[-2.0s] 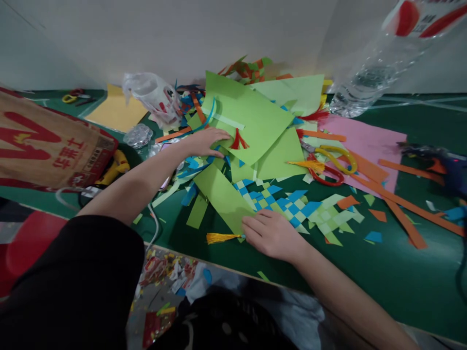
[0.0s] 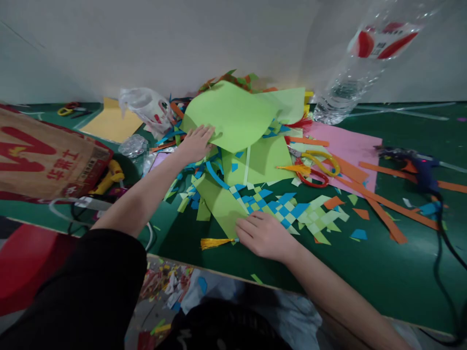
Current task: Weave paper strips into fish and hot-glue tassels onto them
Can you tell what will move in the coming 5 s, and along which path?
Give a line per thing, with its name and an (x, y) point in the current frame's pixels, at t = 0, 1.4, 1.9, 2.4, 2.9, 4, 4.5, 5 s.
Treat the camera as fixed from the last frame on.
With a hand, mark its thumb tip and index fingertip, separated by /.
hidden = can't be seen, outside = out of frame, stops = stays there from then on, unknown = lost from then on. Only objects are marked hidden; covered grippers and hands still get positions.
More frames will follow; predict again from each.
yellow tassel: (214, 243) (214, 243) (213, 245) (234, 214) (232, 208) (237, 211) (236, 211) (226, 208)
left hand: (213, 144)/(216, 129) (236, 196)/(244, 192) (239, 201)/(243, 201) (241, 204)/(246, 203) (244, 208)/(246, 208) (243, 203)/(244, 206) (244, 203)/(244, 206) (238, 197)/(237, 200)
right hand: (237, 231)/(240, 232) (242, 225)/(244, 223) (234, 242)/(234, 240) (249, 215)/(252, 213) (251, 211)/(253, 211) (254, 204)/(255, 207) (255, 204)/(256, 207) (295, 186)/(291, 190)

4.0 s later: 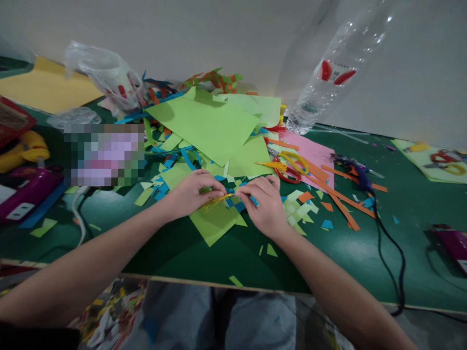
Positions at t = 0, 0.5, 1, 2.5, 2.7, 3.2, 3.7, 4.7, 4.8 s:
yellow tassel: (217, 200) (217, 199) (204, 198) (208, 176) (208, 176) (206, 175) (208, 176) (208, 182) (212, 186)
left hand: (225, 191)/(224, 196) (226, 191)/(224, 196) (219, 184)/(216, 190) (208, 173)/(209, 173) (208, 172)/(209, 173) (209, 173)/(209, 173) (208, 174)/(210, 174) (215, 181)/(217, 179) (218, 186)/(219, 185)
right hand: (238, 190)/(238, 195) (239, 189)/(240, 194) (282, 167)/(276, 174) (301, 154)/(295, 161) (312, 154)/(296, 168) (310, 154)/(318, 161) (300, 159)/(339, 138) (262, 178)/(268, 153) (246, 191)/(245, 176)

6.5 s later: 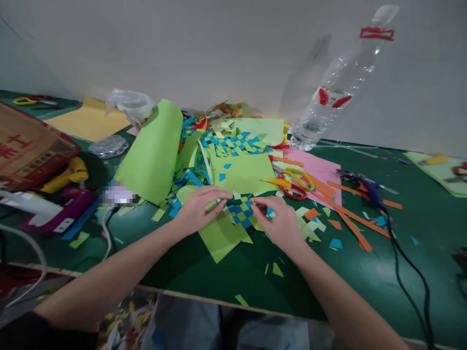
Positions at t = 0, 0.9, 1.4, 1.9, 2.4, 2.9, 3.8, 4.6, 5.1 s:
yellow tassel: (225, 204) (255, 224) stops
pale green paper strip: (206, 162) (206, 162) (206, 162) (206, 162) (206, 162) (210, 160) (218, 156) (214, 148) (215, 148)
left hand: (226, 201)/(233, 201) (188, 134)/(187, 134) (192, 134)/(191, 136) (193, 135)/(190, 138) (192, 135)/(188, 134) (204, 133)/(190, 136) (195, 136)/(195, 140) (194, 127)/(187, 130) (203, 134)/(209, 131)
right hand: (254, 206)/(250, 202) (226, 166)/(224, 159) (199, 141)/(198, 131) (197, 146)/(194, 139) (196, 147)/(196, 143) (194, 144)/(198, 145) (193, 144)/(198, 138) (195, 148)/(196, 137) (199, 140)/(201, 142)

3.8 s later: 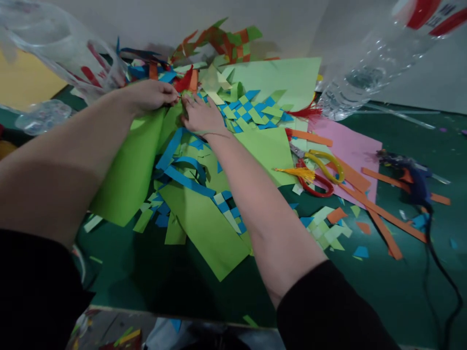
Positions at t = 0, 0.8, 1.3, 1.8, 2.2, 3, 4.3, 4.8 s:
pale green paper strip: (213, 134) (207, 121) (208, 122) (207, 122) (208, 122) (211, 131) (219, 147) (222, 148)
pale green woven paper scrap: (215, 84) (215, 84) (215, 84) (215, 84) (215, 84) hidden (192, 57) (183, 73)
left hand: (177, 99)/(179, 104) (173, 83)/(165, 88) (189, 94)/(199, 89) (177, 86)/(181, 90) (200, 92)/(200, 87) unknown
right hand: (175, 113)/(184, 101) (180, 119)/(179, 100) (183, 108)/(188, 109) (189, 110)/(196, 115) (191, 111)/(195, 114) (191, 112)/(196, 113) (199, 95)/(196, 84) (196, 92)/(186, 86)

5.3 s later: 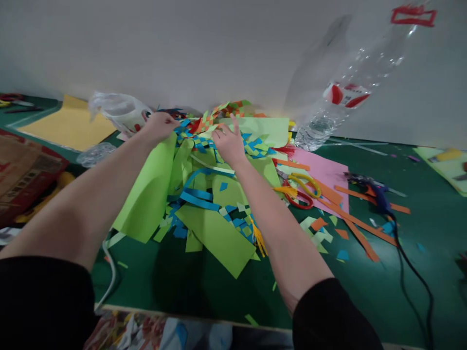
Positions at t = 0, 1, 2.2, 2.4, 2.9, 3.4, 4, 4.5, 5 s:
large green paper sheet: (148, 190) (148, 190) (148, 190) (148, 190) (148, 190) (148, 190) (148, 190) (148, 190) (203, 159)
right hand: (218, 135)/(212, 136) (215, 160)/(207, 155) (253, 229)/(246, 222) (256, 233)/(249, 229) (266, 220)/(262, 218) (286, 202)/(286, 205) (271, 218)/(271, 211) (274, 214)/(271, 211) (275, 214)/(272, 211)

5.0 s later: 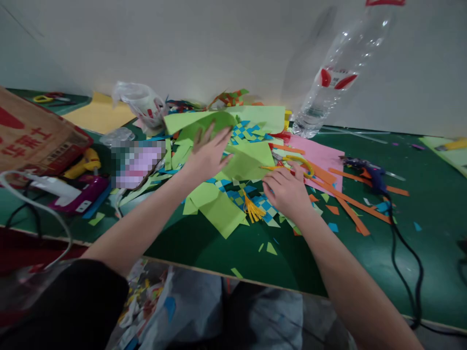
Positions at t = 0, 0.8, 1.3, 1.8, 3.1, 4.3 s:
large green paper sheet: (201, 128) (220, 125) stops
small green paper rectangle: (217, 208) (217, 208) (217, 208) (220, 201) (220, 163) (223, 162)
bunch of blue paper strips: (196, 165) (196, 165) (196, 165) (203, 164) (191, 135) (189, 148)
blue and green woven paper fish: (255, 201) (255, 201) (255, 201) (255, 201) (229, 204) (239, 208)
left hand: (231, 152)/(232, 133) (250, 149)/(250, 143) (204, 207)/(213, 184) (207, 191)/(204, 184) (210, 151)/(208, 141) (224, 206)/(232, 194)
right hand: (265, 182)/(263, 183) (267, 181)/(262, 176) (266, 180)/(260, 173) (263, 183)/(258, 175) (234, 231)/(234, 221) (253, 219)/(263, 214)

